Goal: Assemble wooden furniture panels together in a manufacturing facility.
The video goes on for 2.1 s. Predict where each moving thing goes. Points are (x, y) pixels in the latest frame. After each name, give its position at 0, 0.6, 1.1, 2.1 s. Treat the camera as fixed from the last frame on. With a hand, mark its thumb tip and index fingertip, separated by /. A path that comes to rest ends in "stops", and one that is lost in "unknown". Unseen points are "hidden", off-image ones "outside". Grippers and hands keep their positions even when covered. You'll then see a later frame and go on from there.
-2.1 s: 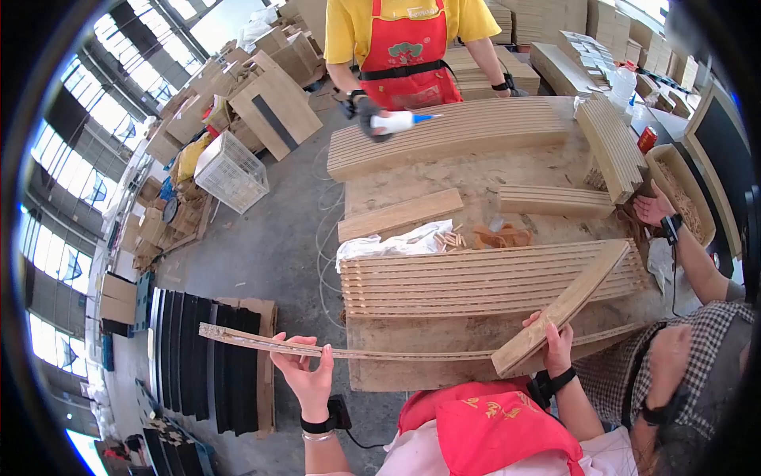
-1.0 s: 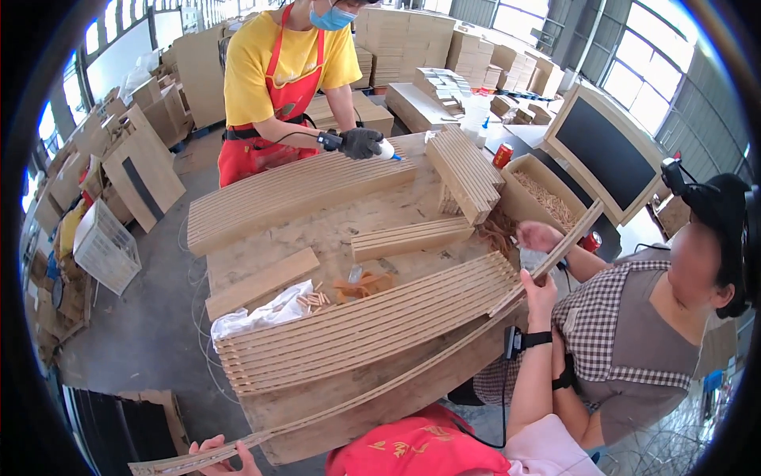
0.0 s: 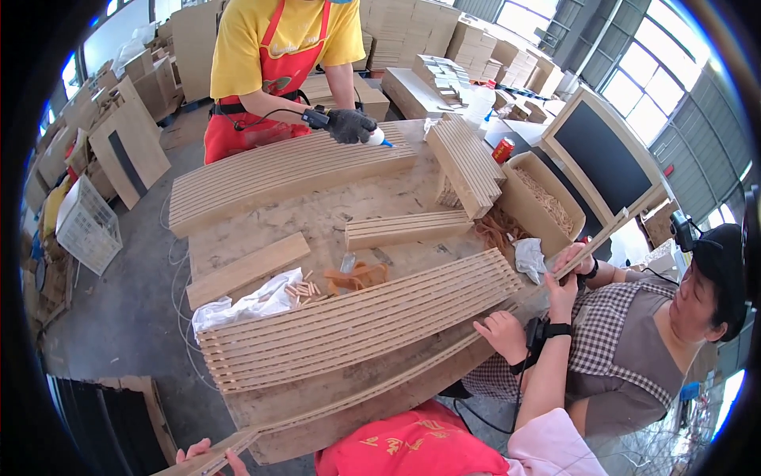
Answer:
L-shaped wooden frame (long rail with side piece): (333, 409) (322, 415) (295, 432) (286, 441)
short wooden side piece: (591, 246) (585, 251) (588, 270) (588, 270)
left hand: (236, 447)/(186, 446) (231, 451)/(179, 454) (246, 449)/(201, 445) outside/(141, 456)
right hand: (486, 329)/(481, 322) (541, 286)/(570, 275) (346, 372)/(349, 367) (330, 420)/(322, 403)

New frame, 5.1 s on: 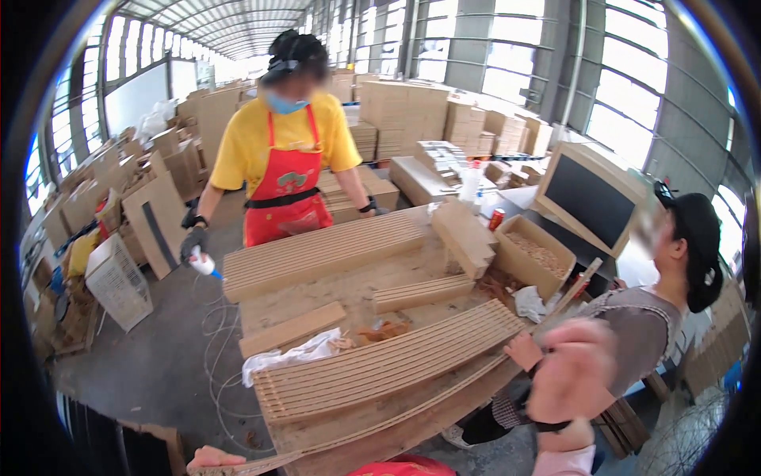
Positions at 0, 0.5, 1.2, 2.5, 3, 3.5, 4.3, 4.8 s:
L-shaped wooden frame (long rail with side piece): (357, 438) (395, 427) (395, 431) (343, 459) (347, 462) (340, 465) (339, 462) (334, 461)
black panel: hidden (590, 216) (590, 216) (381, 198) (390, 186) (375, 194) (383, 193) (366, 212)
left hand: (198, 460)/(198, 462) (200, 468)/(200, 463) (266, 470)/(245, 460) (278, 474)/(251, 460) (275, 469)/(252, 454) (272, 466)/(243, 448) (265, 454)/(247, 433) (260, 451)/(244, 432)
right hand: (548, 349)/(557, 350) (403, 436)/(400, 422) (512, 375)/(498, 375) (348, 18)/outside (400, 33)/(441, 17) (515, 305)/(521, 306) (560, 313)/(545, 295) (587, 279)/(582, 267)

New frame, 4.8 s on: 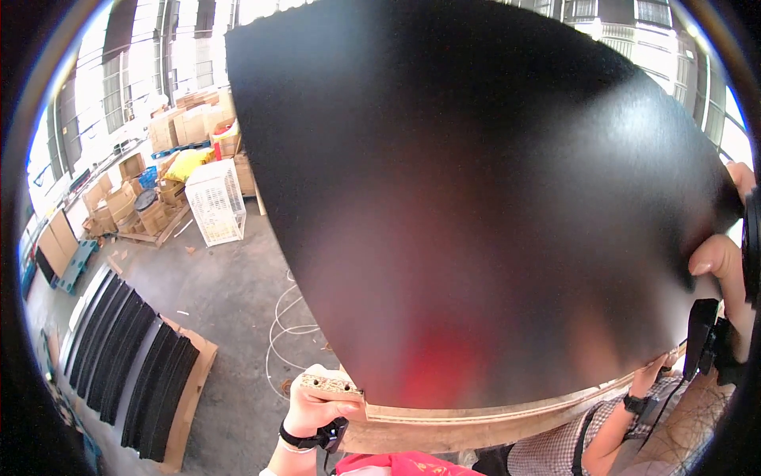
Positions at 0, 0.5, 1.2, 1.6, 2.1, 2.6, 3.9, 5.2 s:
L-shaped wooden frame (long rail with side piece): (428, 433) (437, 425) (413, 425) (430, 427) (418, 427) (301, 386) (283, 397) (299, 403)
black panel: (487, 226) (486, 235) (469, 357) (486, 399) (484, 407) (487, 417) (490, 412) (490, 425)
left hand: (358, 404)/(350, 381) (361, 399)/(351, 370) (297, 370)/(293, 344) (348, 398)/(324, 375) (356, 409)/(352, 393) (347, 411)/(349, 401) (354, 422)/(363, 412) (363, 423)/(372, 410)
right hand: (654, 359)/(654, 347) (693, 289)/(698, 208) (549, 348)/(591, 315) (558, 386)/(596, 360) (557, 388)/(596, 359) (556, 396)/(593, 373) (556, 394)/(589, 366) (550, 400)/(576, 386)

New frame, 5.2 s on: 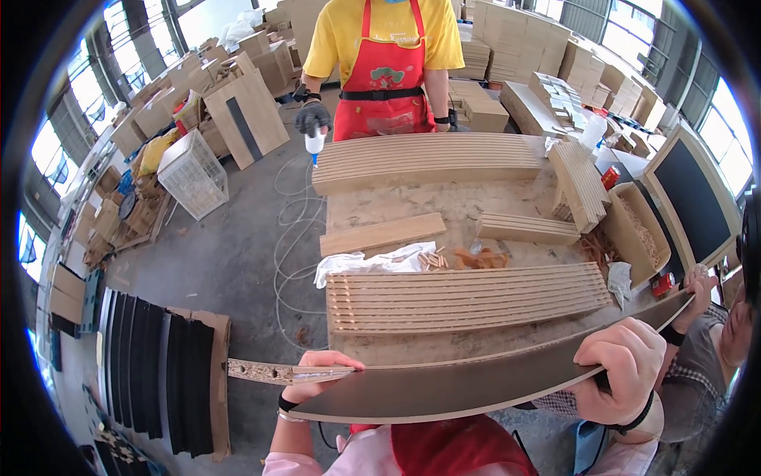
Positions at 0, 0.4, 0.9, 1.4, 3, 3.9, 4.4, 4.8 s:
L-shaped wooden frame (long rail with side piece): (279, 374) (275, 380) (406, 386) (376, 402) (426, 365) (412, 359) (405, 353) (410, 363)
black panel: (487, 381) (490, 375) (479, 370) (468, 372) (515, 373) (506, 373) (485, 363) (466, 368)
left hand: (350, 383)/(358, 366) (347, 371)/(360, 366) (353, 378)/(360, 365) (336, 386)/(296, 346) (323, 395)/(286, 365) (323, 390)/(290, 359) (322, 386)/(292, 354) (351, 381)/(369, 368)
right hand: (554, 372)/(589, 358) (524, 377)/(557, 365) (519, 367)/(557, 355) (519, 372)/(559, 359) (535, 381)/(541, 379) (481, 376)/(489, 366) (484, 381)/(541, 346) (483, 387)/(548, 359)

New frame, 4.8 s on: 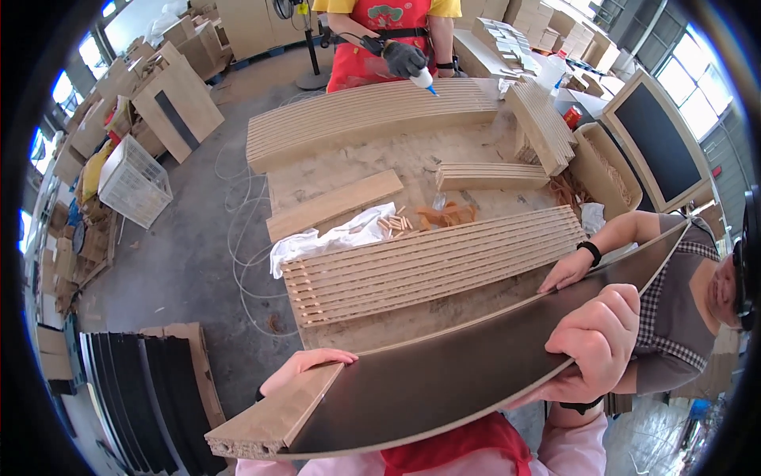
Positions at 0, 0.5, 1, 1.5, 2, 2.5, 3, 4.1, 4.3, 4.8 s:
L-shaped wooden frame (long rail with side piece): (392, 347) (395, 345) (308, 390) (379, 406) (287, 423) (255, 374) (262, 363) (266, 413) (261, 422) (261, 422)
black panel: (470, 369) (473, 374) (463, 360) (459, 357) (539, 357) (445, 349) (446, 340) (484, 348) (459, 376) (459, 376)
long grooved wooden rail with dowels: hidden hidden hidden hidden (433, 296) (433, 296) (434, 294) (394, 275) (384, 278) (438, 230)
left hand: (335, 381)/(350, 361) (334, 374)/(351, 365) (335, 428)/(265, 389) (337, 388)/(266, 370) (219, 430)/(232, 377) (322, 335)/(311, 333) (330, 341)/(313, 337) (247, 323)/(233, 311) (201, 333)/(189, 329) (228, 448)/(164, 406)
right hand: (493, 386)/(564, 347) (523, 404)/(557, 364) (539, 354)/(551, 342) (538, 334)/(553, 329) (390, 421)/(413, 404) (383, 465)/(421, 414) (376, 460)/(414, 413) (421, 438)/(440, 408) (479, 394)/(529, 310) (561, 292)/(558, 187)

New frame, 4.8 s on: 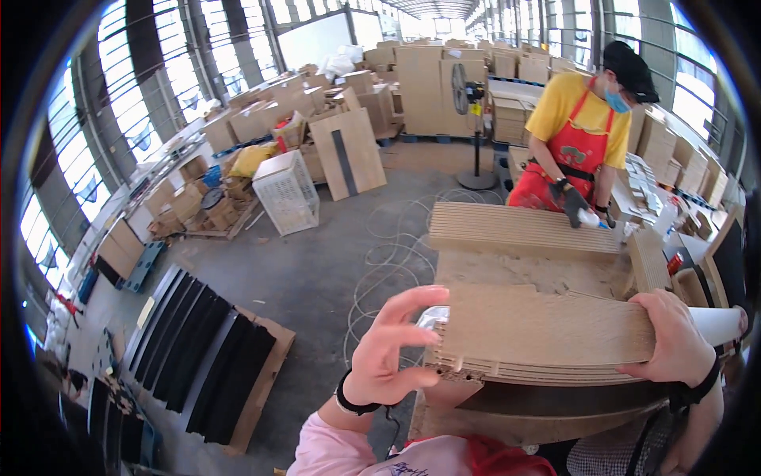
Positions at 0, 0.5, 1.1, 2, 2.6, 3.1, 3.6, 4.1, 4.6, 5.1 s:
L-shaped wooden frame (long rail with side piece): (476, 422) (486, 435) (496, 447) (499, 443) (493, 445) (494, 440) (480, 436) (477, 440) (472, 445) (469, 449)
black panel: (559, 399) (559, 399) (557, 408) (554, 407) (558, 404) (563, 404) (552, 412) (556, 407) (563, 420) (567, 407)
long grooved wooden rail with dowels: (565, 331) (575, 340) (574, 348) (571, 350) (573, 343) (570, 355) (548, 364) (556, 347) (537, 359) (541, 329)
left hand: (443, 383)/(440, 338) (465, 390)/(428, 343) (475, 391)/(428, 339) (476, 390)/(422, 336) (481, 382)/(434, 327) (481, 386)/(459, 347) (488, 398)/(461, 358) (489, 393)/(462, 355) (494, 406)/(467, 374) (503, 392)/(475, 359)
right hand: (627, 372)/(638, 306) (614, 374)/(639, 311) (631, 376)/(647, 340) (625, 378)/(641, 348) (625, 377)/(642, 353) (594, 390)/(603, 316) (535, 410)/(558, 374) (542, 403)/(536, 339) (466, 425)/(476, 383) (486, 385)/(487, 326)

